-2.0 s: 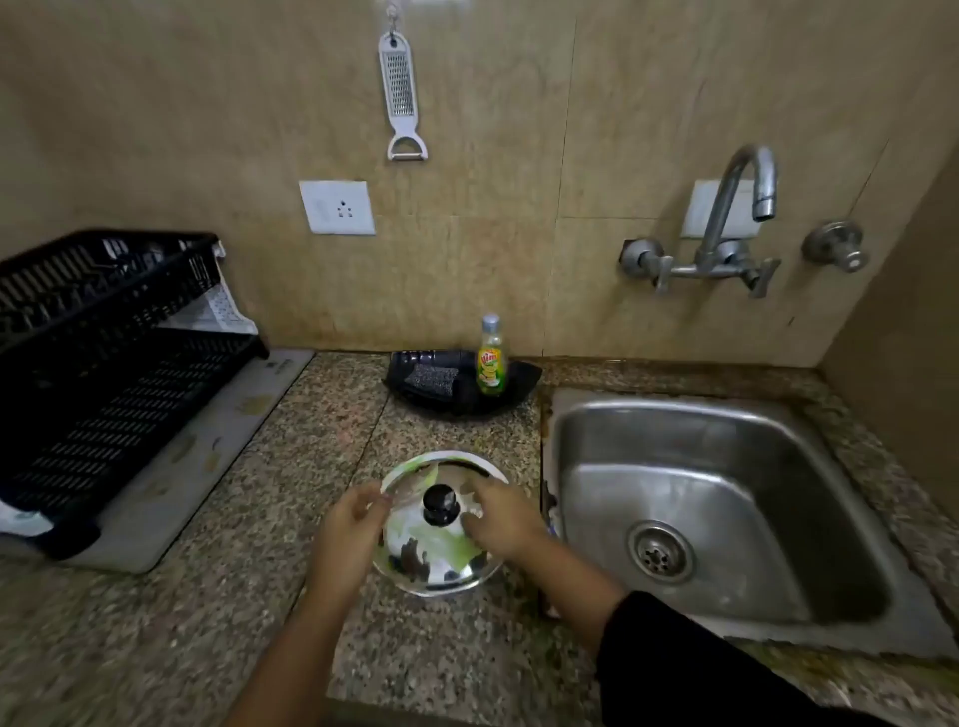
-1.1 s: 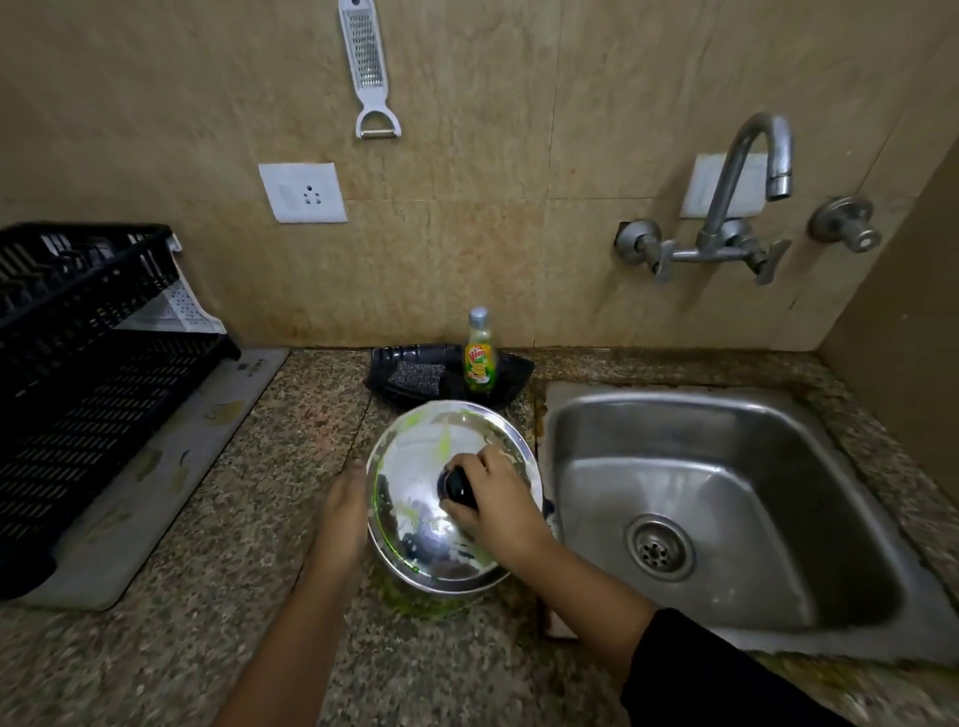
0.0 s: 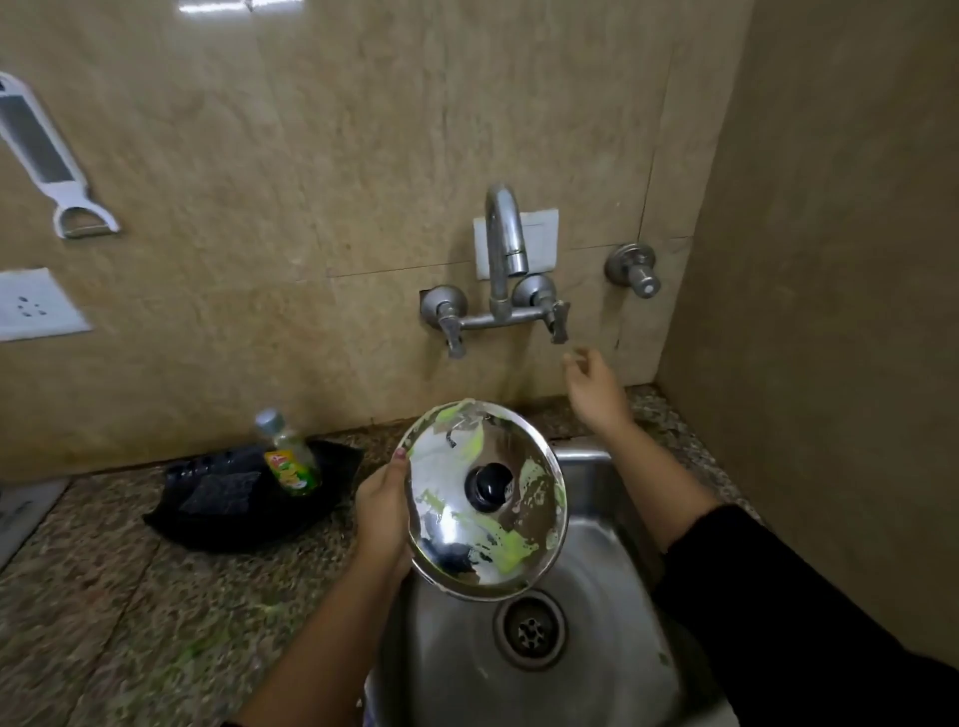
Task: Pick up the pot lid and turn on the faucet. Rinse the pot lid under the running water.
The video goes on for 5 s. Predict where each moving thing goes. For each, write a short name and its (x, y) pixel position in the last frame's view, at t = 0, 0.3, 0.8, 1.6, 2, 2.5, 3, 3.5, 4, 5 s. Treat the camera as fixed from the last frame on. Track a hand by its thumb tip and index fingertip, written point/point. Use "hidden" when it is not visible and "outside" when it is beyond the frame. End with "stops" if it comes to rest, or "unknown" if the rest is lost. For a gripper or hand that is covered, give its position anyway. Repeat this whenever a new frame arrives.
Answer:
steel pot lid with black knob: (481, 499) (492, 475) (504, 474) (516, 473) (520, 472) (519, 475) (516, 463) (517, 459) (518, 488) (517, 486)
left hand: (404, 454)/(427, 469) (419, 429)/(438, 442) (429, 426)/(448, 436) (445, 421)/(462, 439) (456, 414)/(473, 428) (452, 418)/(471, 426) (447, 416)/(467, 431) (450, 399)/(466, 423) (462, 395)/(477, 428) (456, 411)/(471, 442)
right hand: (565, 353)/(569, 353) (545, 303)/(545, 327) (553, 303)/(544, 322) (507, 405)/(516, 365) (497, 438)/(483, 394) (512, 405)/(503, 371) (529, 370)/(520, 375) (501, 365)/(511, 367) (464, 398)/(503, 405) (502, 409)/(490, 374)

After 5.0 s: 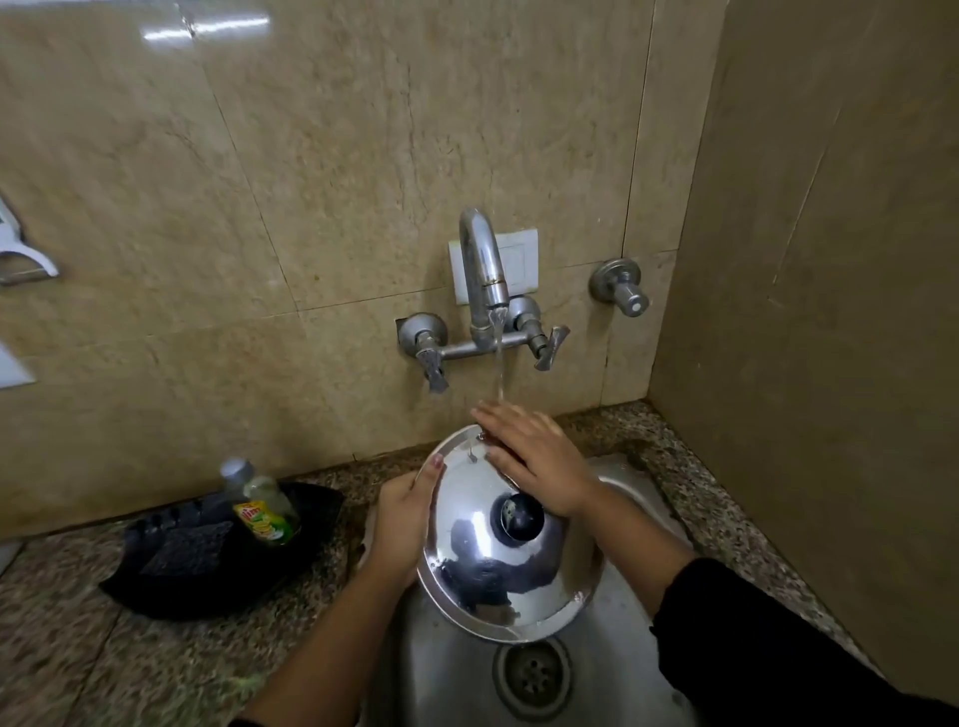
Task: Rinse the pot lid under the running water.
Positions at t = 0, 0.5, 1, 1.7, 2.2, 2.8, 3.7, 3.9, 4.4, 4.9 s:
steel pot lid with black knob: (509, 532) (504, 495) (485, 476) (514, 510) (524, 520) (512, 506) (506, 522) (506, 511) (499, 510) (480, 502)
left hand: (439, 453)/(457, 485) (426, 447)/(449, 473) (411, 437)/(434, 462) (444, 449)/(463, 485) (449, 455)/(471, 490) (427, 447)/(449, 480) (437, 448)/(454, 477) (429, 448)/(450, 474) (421, 449)/(441, 474) (402, 471)/(425, 488)
right hand: (489, 447)/(474, 409) (498, 479)/(499, 447) (476, 434)/(472, 429) (506, 439)/(507, 402) (490, 451)/(491, 405) (509, 400)/(507, 397) (476, 422)/(483, 398) (480, 410)/(480, 407) (493, 425)/(481, 395) (512, 491)/(530, 436)

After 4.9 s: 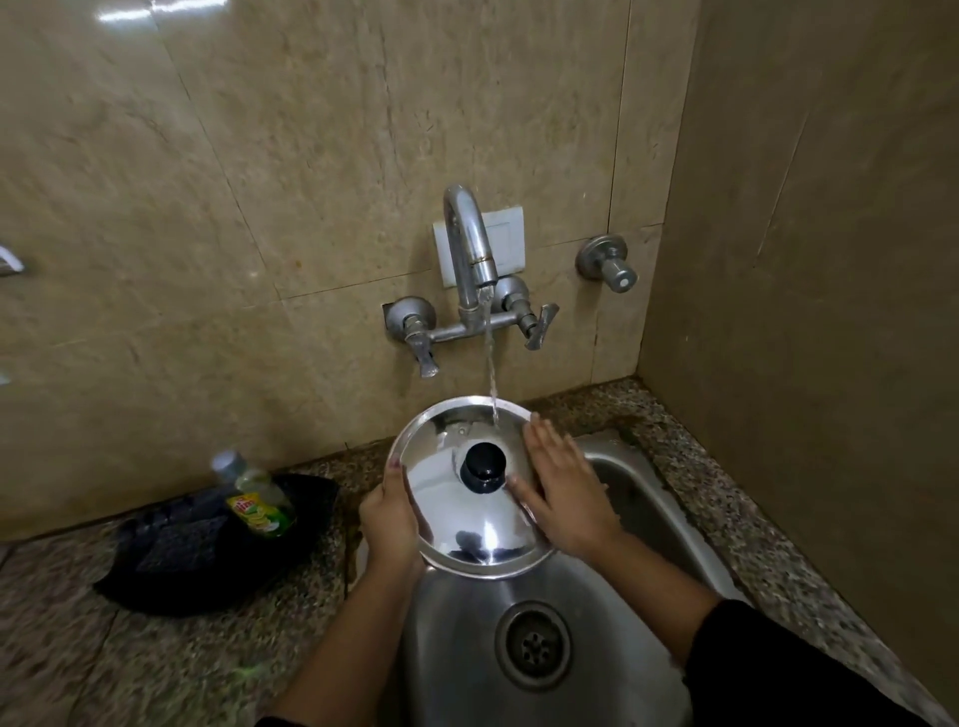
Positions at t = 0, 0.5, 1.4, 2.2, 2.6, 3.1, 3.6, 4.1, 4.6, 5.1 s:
steel pot lid with black knob: (477, 484) (506, 531) (489, 494) (495, 481) (517, 512) (512, 516) (515, 522) (499, 507) (501, 487) (508, 512)
left hand: (396, 457)/(420, 474) (401, 491)/(430, 544) (432, 473)/(444, 480) (433, 459)/(443, 460) (462, 469)/(471, 464) (463, 464)/(470, 460) (473, 469)/(479, 459) (447, 460)/(451, 457) (445, 460)/(449, 454) (459, 467)/(466, 459)
right hand: (508, 472)/(523, 417) (516, 493)/(503, 477) (501, 491)/(500, 437) (484, 509)/(467, 453) (437, 445)/(442, 441) (445, 440)/(451, 438) (448, 439)/(486, 438) (495, 401)/(512, 419) (502, 381)/(523, 409) (470, 404)/(501, 423)

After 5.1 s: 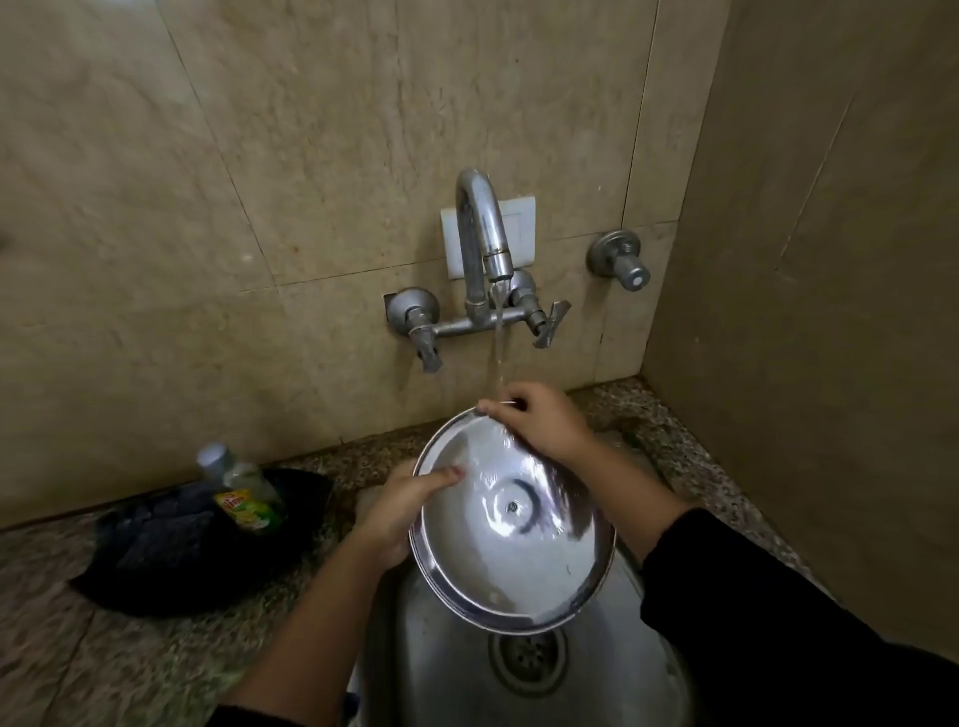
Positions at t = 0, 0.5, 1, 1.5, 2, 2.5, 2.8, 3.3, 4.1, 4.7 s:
steel pot lid with black knob: (512, 516) (515, 515) (516, 509) (516, 487) (509, 489) (518, 505) (523, 528) (507, 520) (493, 514) (493, 488)
left hand: (463, 468)/(470, 459) (471, 458)/(479, 446) (447, 431)/(470, 439) (425, 444)/(455, 453) (420, 453)/(450, 462) (439, 464)/(463, 474) (477, 490)/(479, 474) (471, 465)/(475, 452) (442, 468)/(448, 459) (436, 453)/(445, 449)
right hand: (476, 402)/(506, 422) (445, 422)/(465, 426) (475, 397)/(490, 409) (461, 430)/(481, 377) (484, 471)/(508, 412) (498, 433)/(521, 385) (500, 387)/(516, 417) (453, 427)/(471, 431) (519, 390)/(513, 418) (492, 378)/(526, 407)

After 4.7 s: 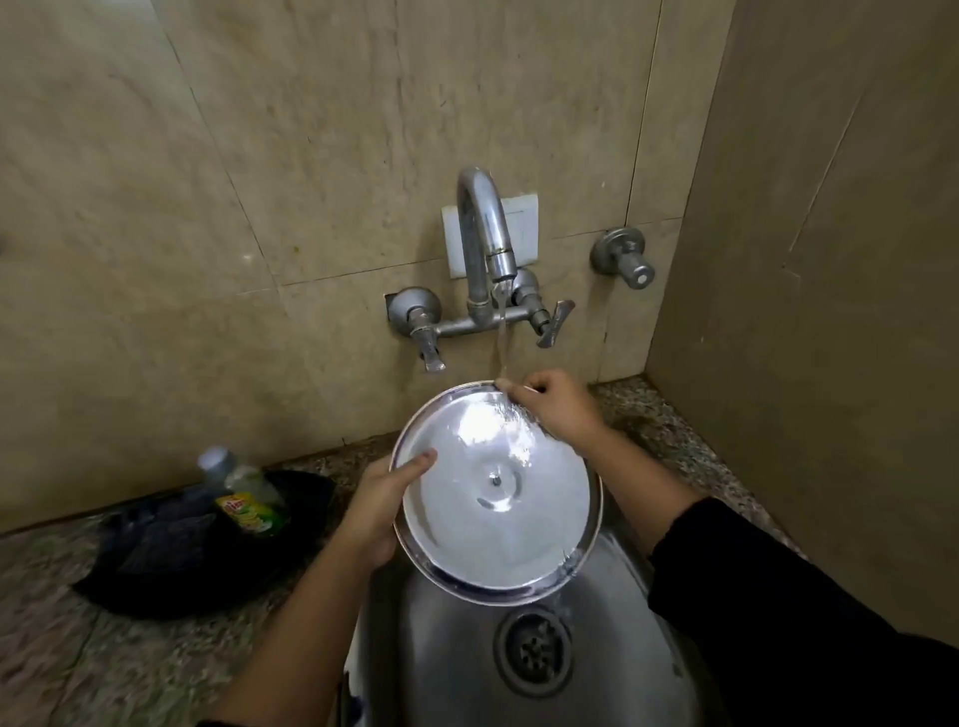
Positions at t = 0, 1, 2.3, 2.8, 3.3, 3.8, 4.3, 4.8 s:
steel pot lid with black knob: (496, 490) (489, 532) (482, 524) (502, 537) (505, 545) (513, 529) (513, 506) (499, 506)
left hand: (438, 455)/(447, 451) (461, 476)/(468, 464) (402, 486)/(428, 503) (415, 494)/(442, 507) (407, 511)/(431, 521) (448, 476)/(468, 488) (458, 439)/(475, 449) (453, 435)/(463, 453)
right hand: (494, 379)/(528, 407) (464, 432)/(479, 446) (529, 529)/(541, 468) (522, 645)/(461, 582) (535, 469)/(532, 486) (501, 428)/(506, 431) (460, 421)/(477, 420) (458, 423)/(485, 427)

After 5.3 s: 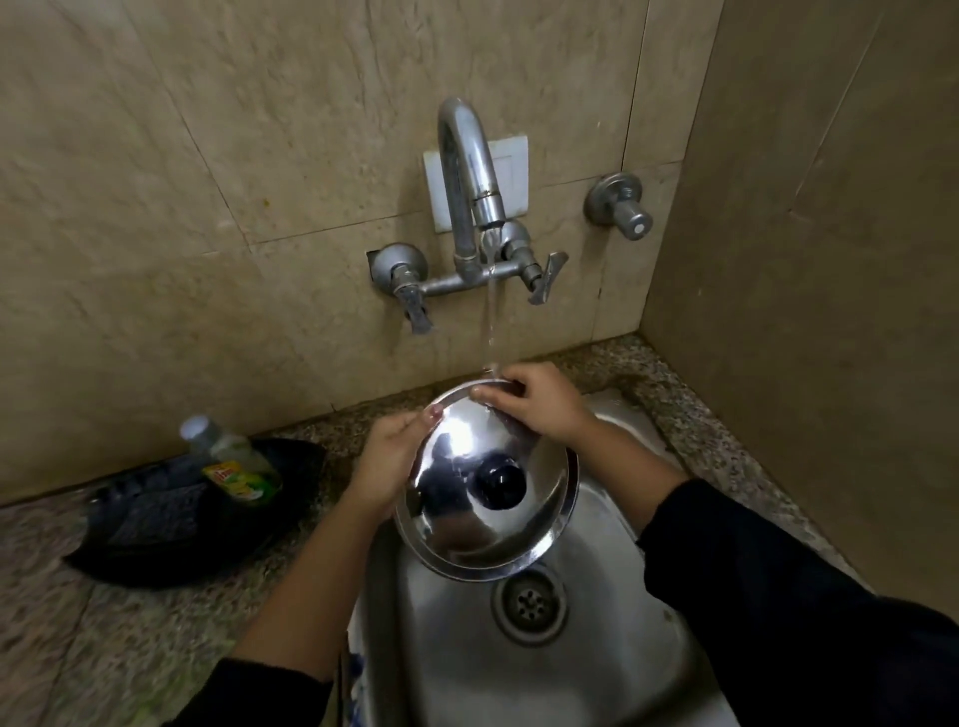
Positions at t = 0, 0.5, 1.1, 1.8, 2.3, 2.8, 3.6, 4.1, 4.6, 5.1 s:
steel pot lid with black knob: (487, 480) (502, 470) (501, 467) (457, 429) (531, 411) (507, 472) (541, 459) (490, 459) (469, 465) (536, 433)
left hand: (435, 407)/(446, 429) (425, 395)/(453, 417) (440, 401)/(454, 427) (385, 449)/(409, 457) (458, 429)/(455, 421) (456, 460)/(474, 464) (492, 420)/(499, 419) (431, 459)/(443, 457) (378, 441)/(408, 439) (471, 393)/(483, 399)
right hand: (474, 387)/(500, 405) (481, 368)/(487, 348) (472, 379)/(493, 380) (528, 381)/(514, 391) (604, 372)/(587, 383) (496, 541)/(492, 511) (592, 422)/(579, 426) (527, 487)/(508, 470) (469, 368)/(504, 402) (572, 341)/(601, 386)

